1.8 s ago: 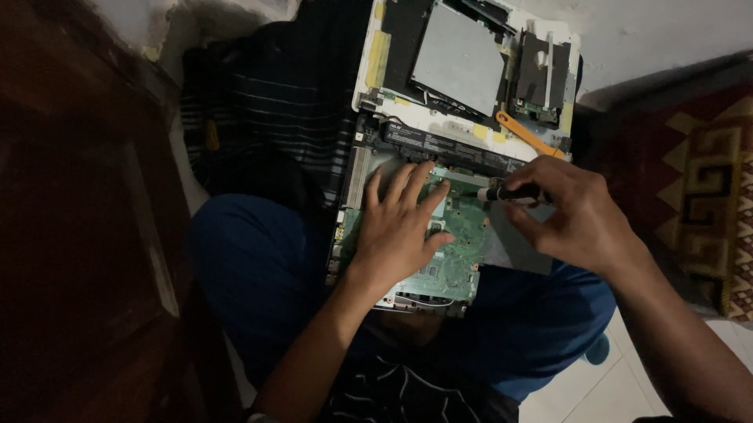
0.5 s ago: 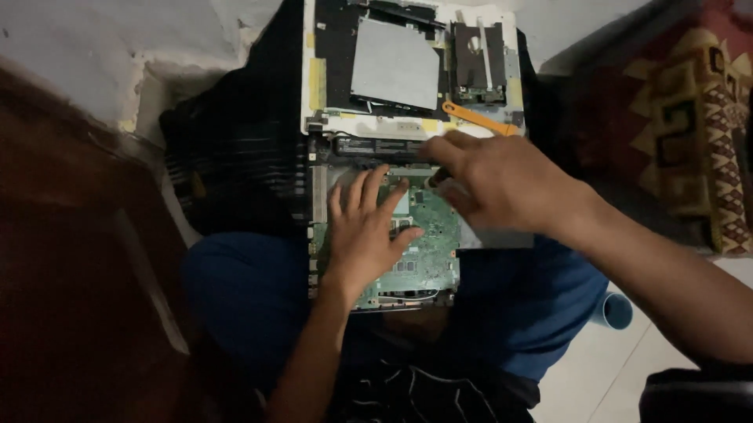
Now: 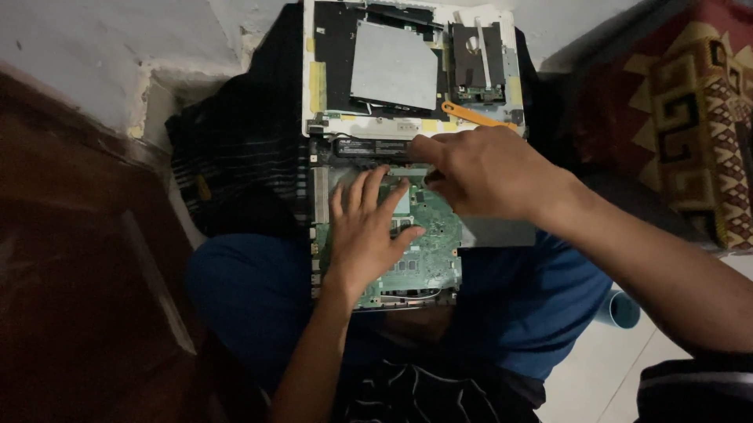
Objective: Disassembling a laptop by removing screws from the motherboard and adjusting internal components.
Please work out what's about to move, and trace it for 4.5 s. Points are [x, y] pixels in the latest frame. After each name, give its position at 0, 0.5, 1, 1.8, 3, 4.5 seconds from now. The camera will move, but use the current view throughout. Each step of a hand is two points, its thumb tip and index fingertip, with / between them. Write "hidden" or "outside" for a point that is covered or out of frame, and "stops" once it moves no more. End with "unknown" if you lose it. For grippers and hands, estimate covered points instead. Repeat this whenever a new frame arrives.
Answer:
right hand: [433, 185]/[417, 159] [433, 180]/[440, 164] [442, 190]/[434, 167] [439, 185]/[434, 153] [440, 195]/[437, 173] [438, 192]/[427, 162]

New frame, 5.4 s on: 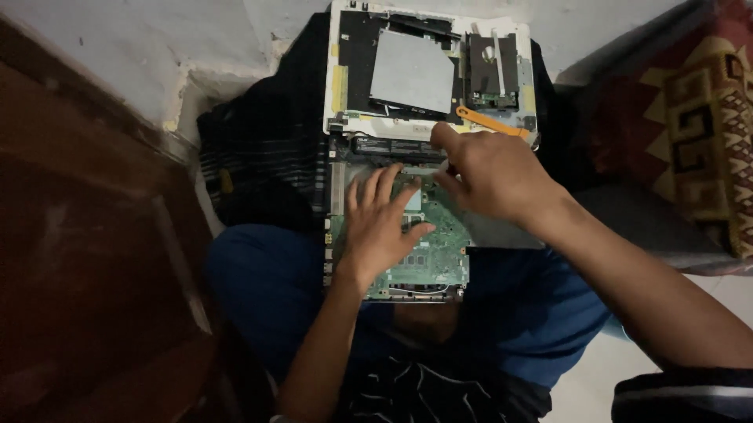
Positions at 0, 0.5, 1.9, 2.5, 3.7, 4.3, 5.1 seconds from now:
left hand: [433, 224]/[416, 183] [431, 223]/[416, 180] [430, 224]/[416, 183] [432, 224]/[416, 185] [417, 217]/[406, 177] [365, 210]/[345, 162] [368, 209]/[349, 163]
right hand: [448, 177]/[440, 148] [446, 189]/[446, 157] [453, 188]/[449, 161] [461, 180]/[457, 154] [454, 196]/[450, 167] [458, 195]/[445, 155] [459, 185]/[455, 159]

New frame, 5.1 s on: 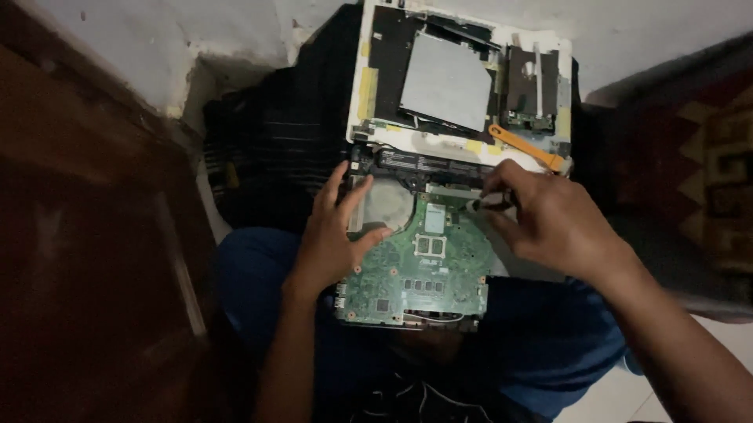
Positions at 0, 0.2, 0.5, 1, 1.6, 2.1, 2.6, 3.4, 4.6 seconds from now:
left hand: [387, 232]/[370, 180] [386, 232]/[373, 181] [391, 233]/[373, 179] [389, 232]/[371, 179] [384, 232]/[367, 180] [385, 232]/[369, 181] [355, 208]/[359, 174] [354, 212]/[361, 179] [457, 217]/[454, 211]
right hand: [491, 220]/[490, 193] [483, 210]/[499, 187] [494, 212]/[499, 191] [484, 219]/[486, 190] [471, 205]/[493, 187] [485, 214]/[488, 194] [479, 212]/[494, 187] [467, 198]/[491, 183] [500, 217]/[494, 210]

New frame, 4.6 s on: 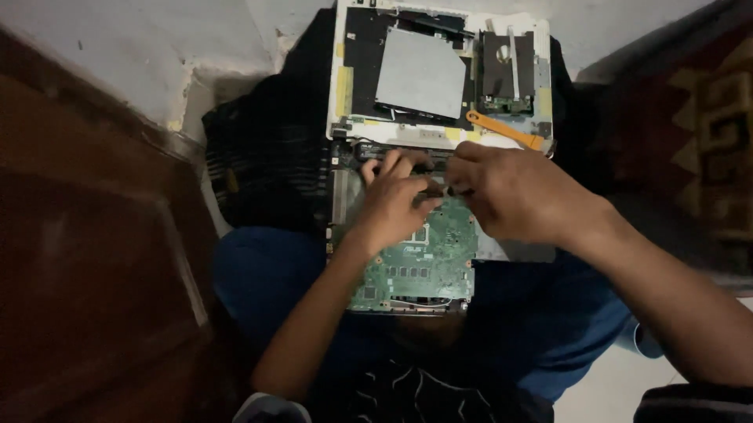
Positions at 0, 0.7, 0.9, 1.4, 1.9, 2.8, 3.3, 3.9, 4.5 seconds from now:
black and white screwdriver: [455, 189] [458, 187] [461, 182] hidden hidden [530, 214] [540, 217] [534, 217] hidden
silver optical drive: [421, 74] [421, 74] [421, 74] [421, 74] [421, 74] [421, 74] [422, 70] [398, 100] [443, 213]
left hand: [436, 201]/[433, 196] [438, 203]/[435, 196] [438, 201]/[432, 196] [437, 202]/[433, 198] [437, 202]/[433, 198] [439, 122]/[423, 107] [421, 86]/[375, 59] [380, 107]/[351, 87] [414, 226]/[387, 186]
right hand: [468, 196]/[462, 189] [459, 202]/[444, 173] [461, 187]/[458, 163] [446, 203]/[434, 172] [458, 193]/[457, 159] [530, 232]/[545, 206] [532, 229]/[548, 211] [528, 232]/[546, 209] [483, 234]/[486, 218]

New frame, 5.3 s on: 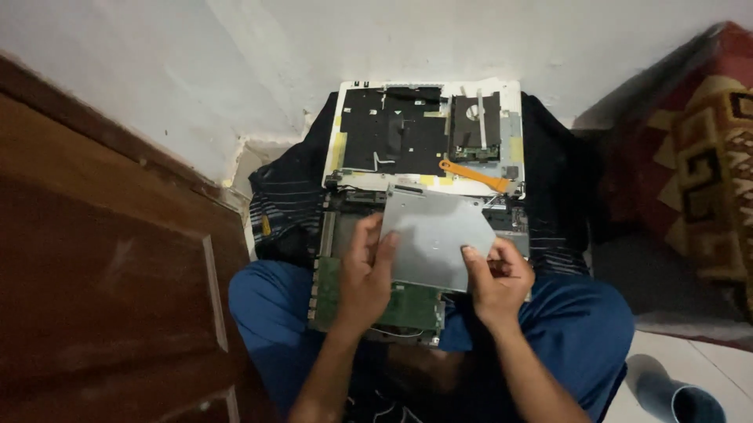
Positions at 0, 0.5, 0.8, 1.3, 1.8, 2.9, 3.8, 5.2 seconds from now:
black and white screwdriver: hidden hidden [495, 251] [495, 251] hidden [511, 232] [477, 181] [472, 232]
silver optical drive: [434, 241] [439, 243] [405, 258] [400, 264] [400, 267] [407, 268] stops
left hand: [392, 237]/[392, 221] [395, 246]/[393, 230] [370, 252]/[354, 216] [375, 249]/[361, 225] [386, 251]/[362, 225] [377, 253]/[359, 224] [352, 238]/[344, 214] [360, 126]/[381, 117]
right hand: [467, 250]/[476, 241] [469, 246]/[474, 237] [428, 264]/[442, 241] [414, 263]/[433, 249] [437, 249]/[452, 236] [516, 236]/[518, 230] [476, 180]/[482, 171] [480, 231]/[485, 226]

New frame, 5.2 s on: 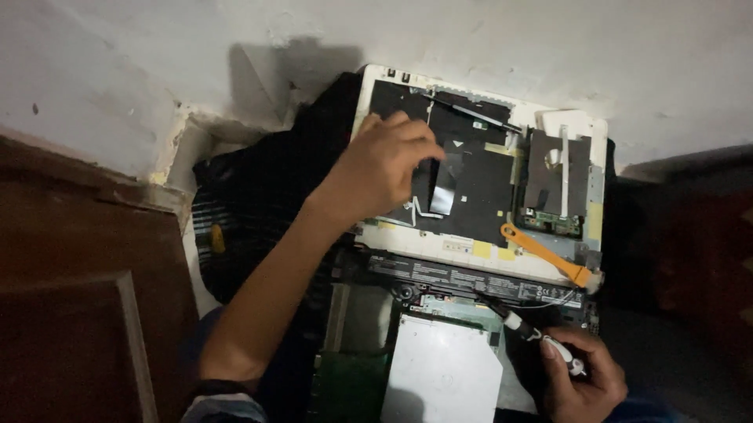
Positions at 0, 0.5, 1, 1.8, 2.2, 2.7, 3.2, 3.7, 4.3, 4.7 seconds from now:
black and white screwdriver: [534, 336] [533, 336] [530, 336] [534, 337] [538, 336] [542, 342] [557, 364] [542, 351] [542, 356] [538, 357]
left hand: [404, 164]/[442, 158] [411, 168]/[414, 167] [422, 165]/[430, 164] [404, 175]/[405, 156] [477, 361]/[475, 325] outside/[470, 345] outside/[467, 344] [497, 218]/[488, 173] [503, 199]/[505, 147] [499, 197]/[498, 145]
right hand: [547, 338]/[554, 333] [546, 338]/[551, 334] [542, 339]/[548, 335] [546, 337]/[550, 334] [549, 332]/[553, 333] [545, 331]/[557, 331] [545, 362]/[570, 353] [546, 355]/[561, 348] [549, 367]/[561, 355] [541, 362]/[554, 354]

